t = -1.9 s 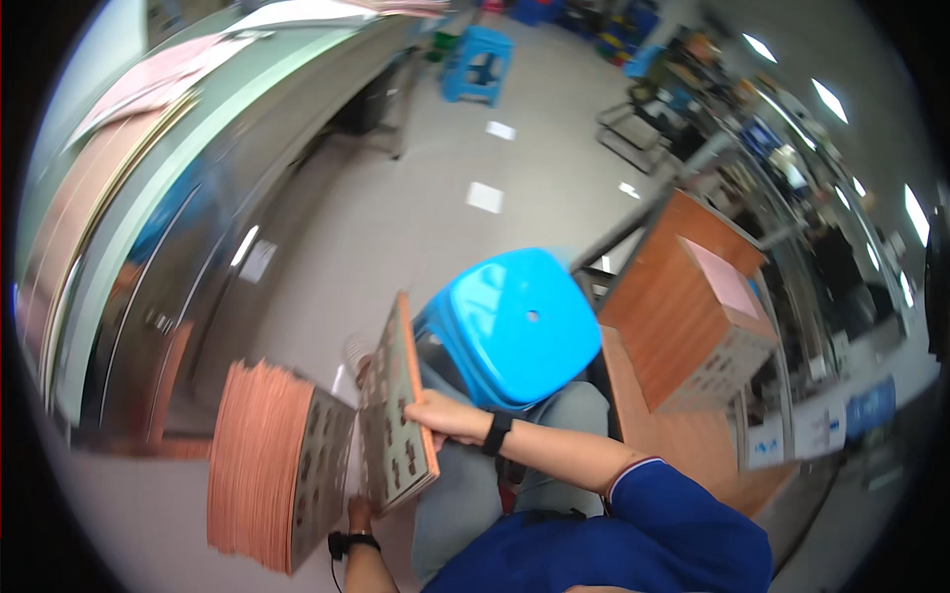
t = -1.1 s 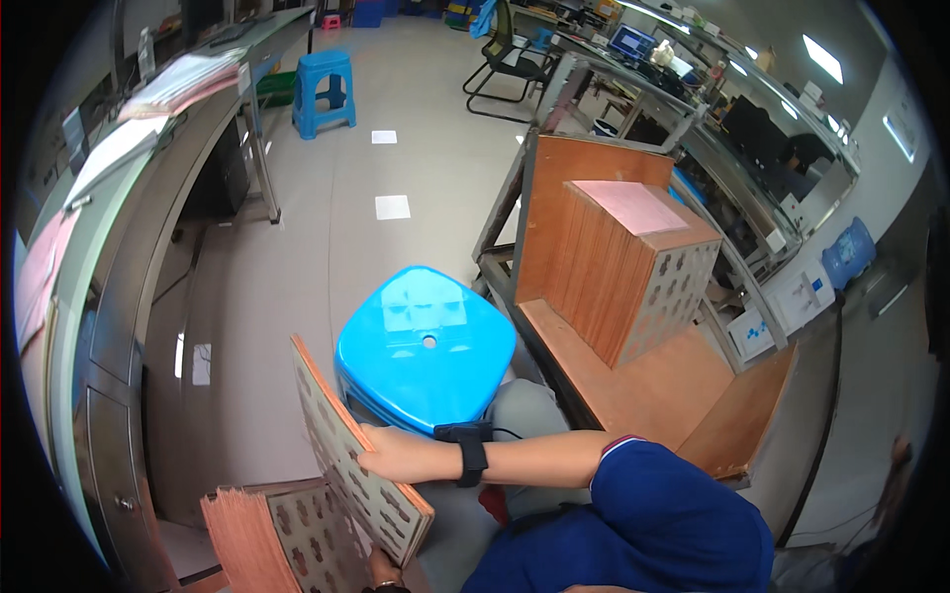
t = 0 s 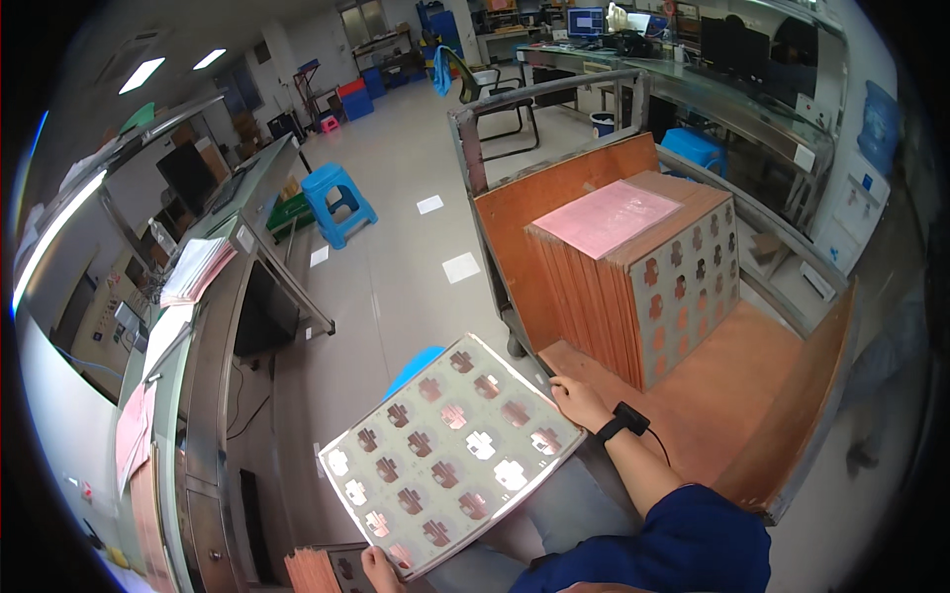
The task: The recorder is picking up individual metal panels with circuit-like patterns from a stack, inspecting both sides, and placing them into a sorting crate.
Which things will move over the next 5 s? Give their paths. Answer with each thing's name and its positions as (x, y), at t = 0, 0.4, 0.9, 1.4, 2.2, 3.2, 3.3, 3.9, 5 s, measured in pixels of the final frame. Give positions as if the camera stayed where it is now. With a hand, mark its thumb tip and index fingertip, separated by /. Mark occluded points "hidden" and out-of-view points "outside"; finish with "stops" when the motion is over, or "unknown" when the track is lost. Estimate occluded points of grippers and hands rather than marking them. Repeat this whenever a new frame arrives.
small stack of copper-patterned panels: (445, 452) (439, 456) (429, 458) hidden hidden hidden hidden (376, 556) (376, 556)
green panel with copper patterns: (445, 452) (439, 456) (428, 458) (424, 451) (434, 457) (420, 484) (423, 484) (376, 435) (399, 425)
left hand: (375, 548)/(382, 549) (372, 546)/(376, 544) (361, 547)/(364, 543) (345, 549)/(354, 541) (329, 551)/(348, 548) (318, 551)/(309, 533) (324, 553)/(315, 535) (394, 531)/(382, 509) (358, 557)/(367, 522)
right hand: (553, 392)/(552, 389) (535, 420)/(529, 398) (533, 424)/(526, 402) (557, 388)/(551, 367) (564, 363)/(552, 369) (560, 358)/(534, 350) (558, 364)/(535, 364) (515, 430)/(499, 429) (521, 409)/(505, 409)

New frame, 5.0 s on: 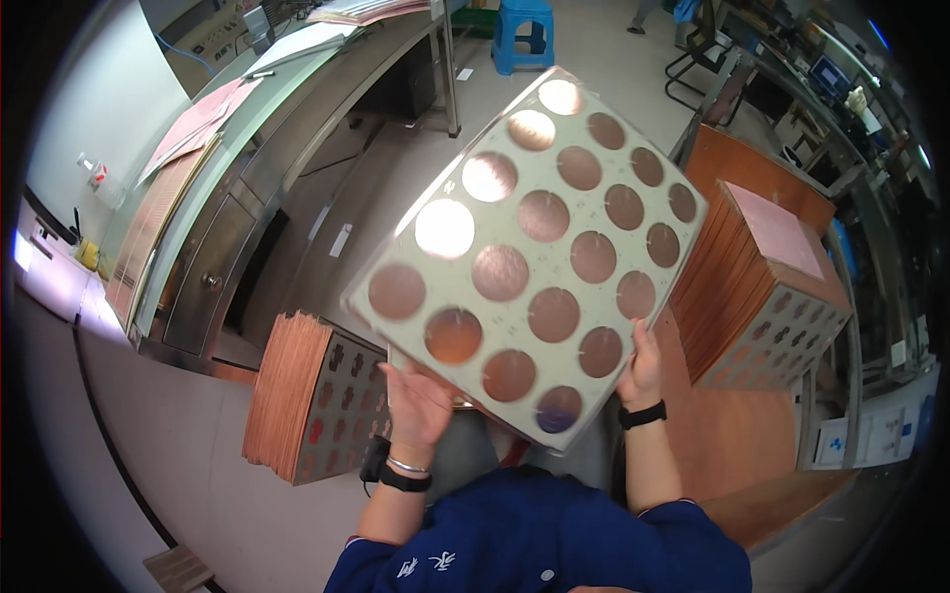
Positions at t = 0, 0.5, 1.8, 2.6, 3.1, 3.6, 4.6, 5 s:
green panel with copper patterns: (534, 255) (557, 282) (520, 382) (482, 352) (556, 266) (632, 271) (793, 414) (791, 330)
left hand: (384, 363)/(419, 330) (386, 361)/(385, 341) (345, 357)/(342, 346) (369, 381)/(378, 362) (399, 358)/(399, 322) (400, 324)/(408, 287) (412, 343)/(421, 328) (395, 350)/(400, 333)
right hand: (640, 322)/(626, 311) (725, 329)/(710, 304) (719, 310)/(716, 295) (656, 331)/(640, 334) (639, 334)/(627, 305) (632, 356)/(625, 327) (729, 419)/(736, 421) (696, 351)/(712, 332)

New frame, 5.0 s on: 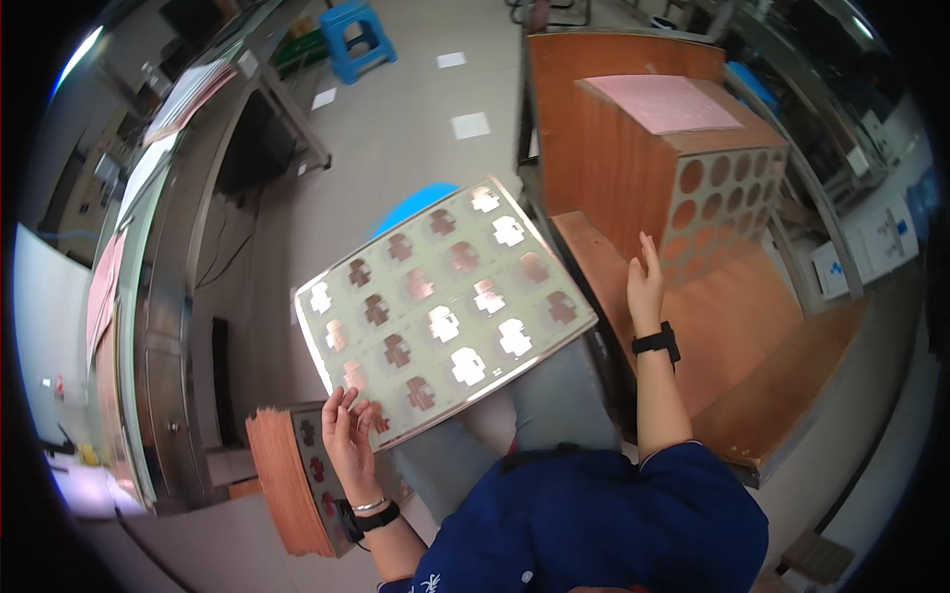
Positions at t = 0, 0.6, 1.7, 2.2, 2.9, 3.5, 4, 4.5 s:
green panel with copper patterns: (441, 308) (430, 319) (431, 320) (431, 318) (434, 320) (439, 367) (424, 341) (370, 271)
left hand: (341, 408)/(339, 390) (336, 407)/(341, 398) (309, 439)/(307, 418) (310, 440)/(306, 418) (311, 439)/(311, 419) (275, 428)/(273, 422) (296, 417)/(282, 396) (364, 402)/(374, 369)
right hand: (635, 260)/(644, 234) (551, 300)/(544, 271) (599, 252)/(581, 260) (603, 255)/(587, 264) (603, 257)/(587, 266) (634, 233)/(623, 218) (613, 242)/(578, 234) (542, 289)/(522, 274)

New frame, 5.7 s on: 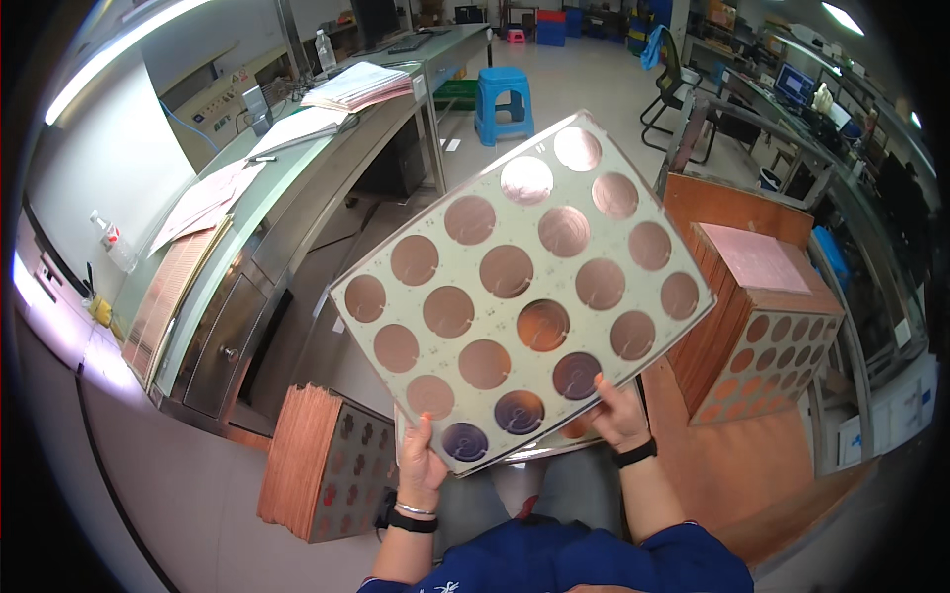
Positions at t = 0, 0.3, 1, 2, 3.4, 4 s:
green panel with copper patterns: (520, 294) (509, 347) (506, 386) (506, 403) (849, 399) (783, 379)
left hand: (426, 423)/(425, 396) (383, 435)/(382, 414) (362, 435)/(376, 422) (358, 401)/(352, 380) (413, 417)/(422, 404) (413, 416)/(420, 405)
right hand: (612, 378)/(607, 358) (701, 362)/(682, 341) (661, 374)/(651, 362) (664, 354)/(655, 340) (826, 438)/(807, 437) (716, 395)/(748, 391)

